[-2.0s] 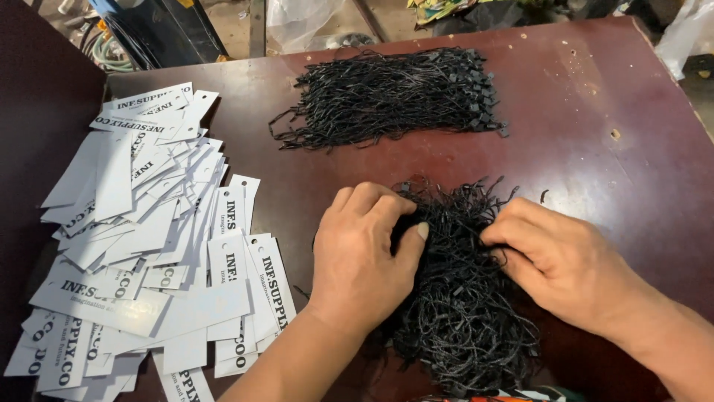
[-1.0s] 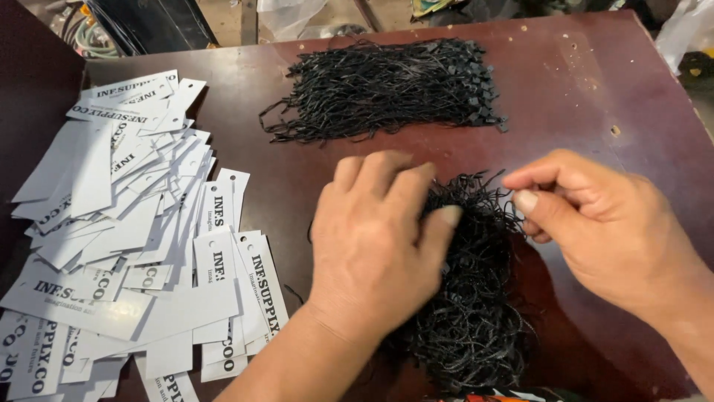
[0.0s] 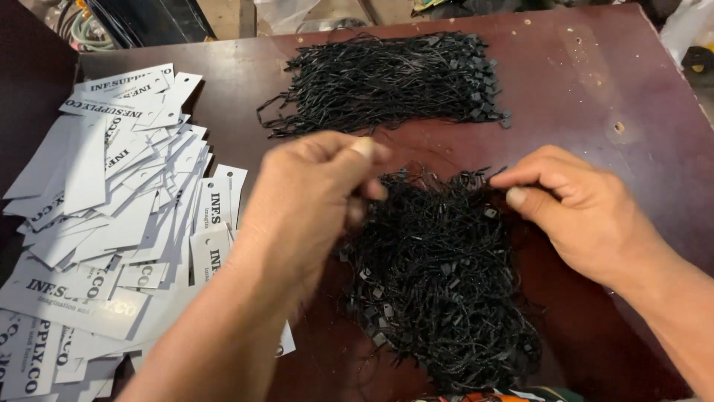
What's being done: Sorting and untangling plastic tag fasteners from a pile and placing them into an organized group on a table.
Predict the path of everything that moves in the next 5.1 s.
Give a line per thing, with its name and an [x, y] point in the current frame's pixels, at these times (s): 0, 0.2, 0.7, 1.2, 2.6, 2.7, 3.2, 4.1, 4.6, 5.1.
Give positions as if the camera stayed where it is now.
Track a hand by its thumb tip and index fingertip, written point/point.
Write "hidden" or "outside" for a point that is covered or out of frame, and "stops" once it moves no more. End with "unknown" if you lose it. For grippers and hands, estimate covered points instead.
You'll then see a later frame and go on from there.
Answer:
black string tag fastener: [435, 168] [445, 185] [432, 141] [413, 97] hidden hidden hidden hidden hidden hidden
black string tag fastener: hidden hidden hidden hidden hidden [472, 204] [506, 178] [519, 179] [417, 153] [402, 75]
left hand: [364, 149]/[385, 162] [386, 179]/[390, 191] [350, 134]/[354, 148] [309, 111]/[310, 115] [420, 189]/[422, 182] [430, 198]/[428, 189] [496, 196]/[489, 202] [517, 217]/[506, 240] [326, 140]/[336, 165] [297, 78]/[304, 90]
right hand: [513, 192]/[495, 185] [492, 209]/[479, 166] [511, 154]/[499, 160] [513, 79]/[517, 74] [486, 212]/[489, 209] [493, 206]/[495, 202] [514, 173]/[516, 162] [549, 151]/[549, 150] [514, 163]/[512, 168] [504, 74]/[503, 71]

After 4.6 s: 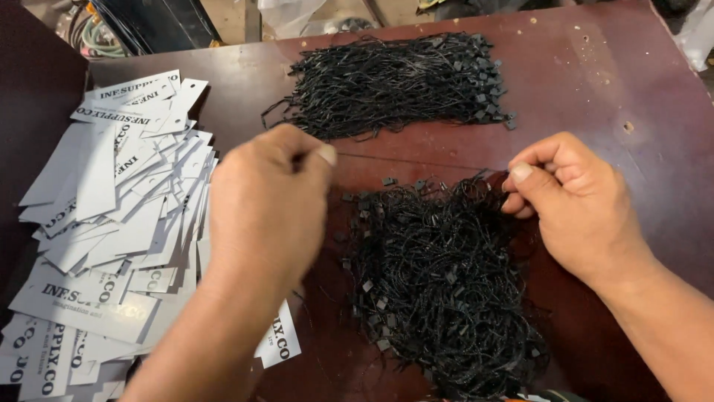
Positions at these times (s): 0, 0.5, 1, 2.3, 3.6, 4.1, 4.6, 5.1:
black string tag fastener: [418, 163] [403, 86] [404, 102] hidden hidden hidden hidden hidden
black string tag fastener: hidden hidden hidden [462, 197] [462, 161] [414, 124] [404, 105] hidden
left hand: [327, 153]/[337, 177] [300, 91]/[307, 102] [316, 115]/[320, 117] [381, 166]/[390, 146] [419, 171]/[422, 171] [301, 116]/[312, 123] [317, 112]/[314, 116] [422, 208]/[418, 210]
right hand: [516, 171]/[514, 176] [506, 83]/[504, 80] [492, 93]/[488, 89] [512, 228]/[501, 215] [508, 159]/[516, 154] [520, 118]/[523, 113] [495, 98]/[492, 91] [503, 265]/[504, 251]

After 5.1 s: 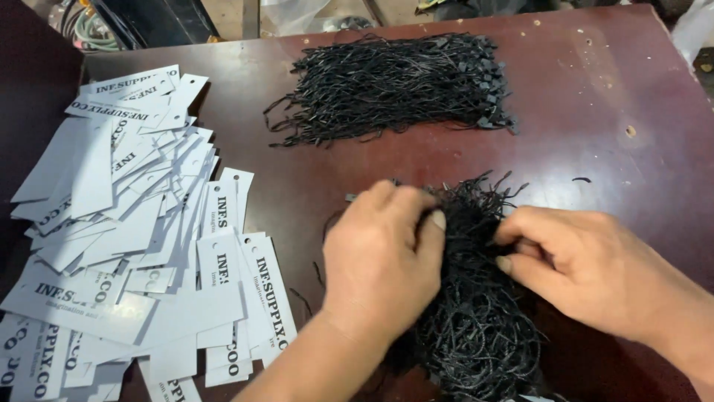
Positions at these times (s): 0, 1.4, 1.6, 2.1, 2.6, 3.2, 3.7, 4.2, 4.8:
black string tag fastener: hidden [534, 214] [501, 202] [457, 152] [478, 139] [457, 138] [436, 149] [452, 154] [420, 117]
left hand: [429, 207]/[424, 209] [481, 226]/[442, 177] [521, 225]/[494, 159] [409, 154]/[433, 168] [397, 112]/[377, 76] [383, 140]/[348, 91] [367, 162]/[376, 177] [445, 127]/[444, 151] [309, 120]/[318, 128]
right hand: [507, 266]/[508, 251] [546, 215]/[531, 179] [513, 197]/[500, 166] [522, 162]/[507, 163] [504, 138]/[496, 120] [494, 148]/[494, 136] [501, 139]/[506, 128] [448, 177]/[437, 170] [520, 108]/[511, 91]

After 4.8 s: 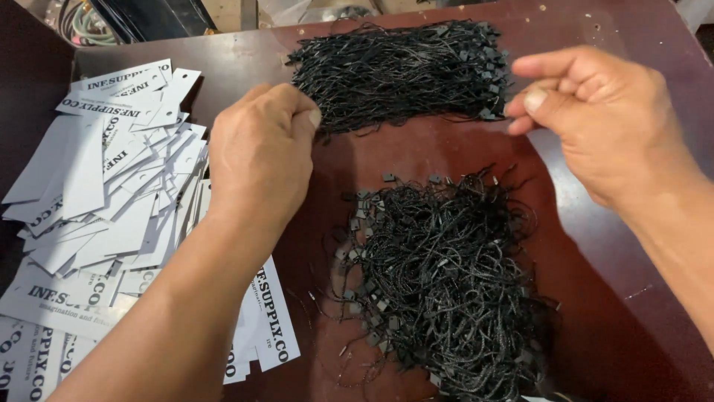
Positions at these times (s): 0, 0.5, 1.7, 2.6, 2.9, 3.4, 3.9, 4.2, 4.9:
black string tag fastener: [418, 108] [412, 91] hidden hidden hidden hidden hidden hidden hidden
black string tag fastener: hidden hidden hidden [522, 193] [516, 202] [556, 189] [517, 178] [475, 190] [518, 206]
left hand: [304, 113]/[313, 121] [317, 94]/[316, 100] [431, 205]/[418, 203] [495, 245]/[469, 185] [520, 269]/[454, 169] [527, 230]/[529, 246] [446, 201]/[467, 201] [399, 189]/[417, 206] [489, 270]/[490, 302]
right hand: [524, 97]/[514, 79] [508, 81]/[504, 77] [516, 253]/[521, 240] [536, 181]/[512, 172] [538, 207]/[538, 198] [582, 159]/[558, 142] [578, 150]/[569, 158] [556, 195]/[552, 203] [559, 165]/[561, 152]

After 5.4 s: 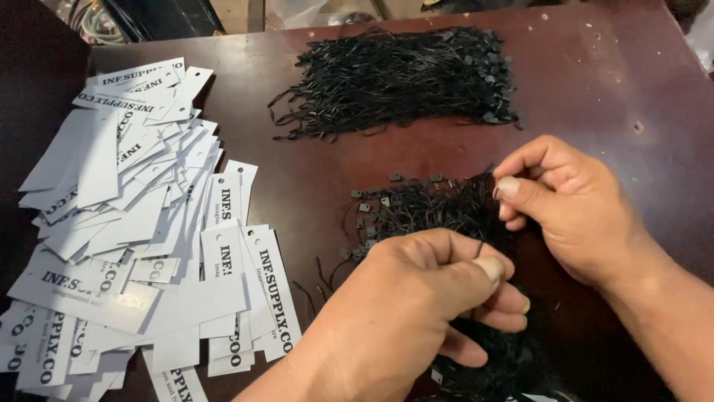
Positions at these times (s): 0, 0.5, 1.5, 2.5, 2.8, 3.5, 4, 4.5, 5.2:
black string tag fastener: [489, 221] [495, 188] [491, 195] [423, 133] [424, 91] [414, 84] hidden hidden hidden
left hand: [497, 258]/[509, 273] [499, 198]/[481, 174] [504, 267]/[534, 284] [324, 152]/[342, 178] [314, 93]/[319, 106] [318, 95]/[308, 75] [431, 206]/[416, 204] [425, 202]/[420, 195] [445, 249]/[429, 258]
right hand: [497, 185]/[496, 177] [483, 161]/[487, 145] [504, 124]/[506, 120] [527, 113]/[532, 102] [529, 82]/[534, 78] [518, 85]/[513, 71] [511, 239]/[504, 232] [526, 224]/[515, 222] [507, 251]/[500, 249]

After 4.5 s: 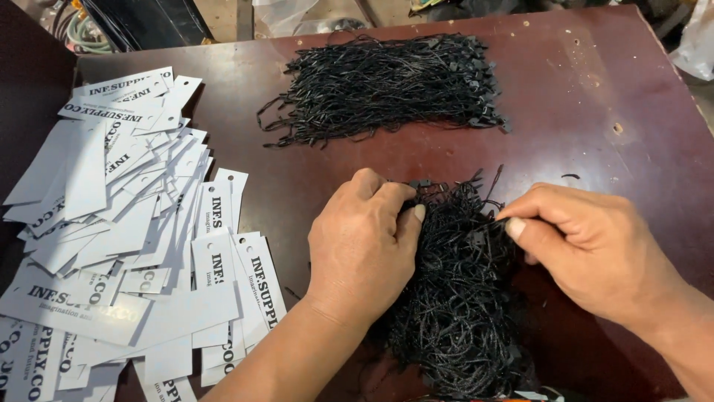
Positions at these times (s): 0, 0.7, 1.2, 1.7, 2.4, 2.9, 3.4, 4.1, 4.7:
black string tag fastener: hidden hidden [501, 220] [497, 238] [506, 244] [488, 244] [512, 254] [476, 197] [437, 168]
left hand: [416, 208]/[411, 201] [436, 255]/[420, 264] [443, 255]/[422, 262] [442, 259]/[423, 259] [488, 251]/[461, 202] [464, 248]/[468, 255] [512, 266]/[480, 209] [430, 239]/[445, 263] [333, 175]/[333, 201]
right hand: [515, 228]/[504, 226] [497, 255]/[490, 253] [536, 220]/[527, 222] [527, 245]/[511, 250] [546, 247]/[517, 246] [512, 251]/[491, 245] [541, 254]/[520, 251] [544, 169]/[539, 166] [541, 152]/[537, 154]

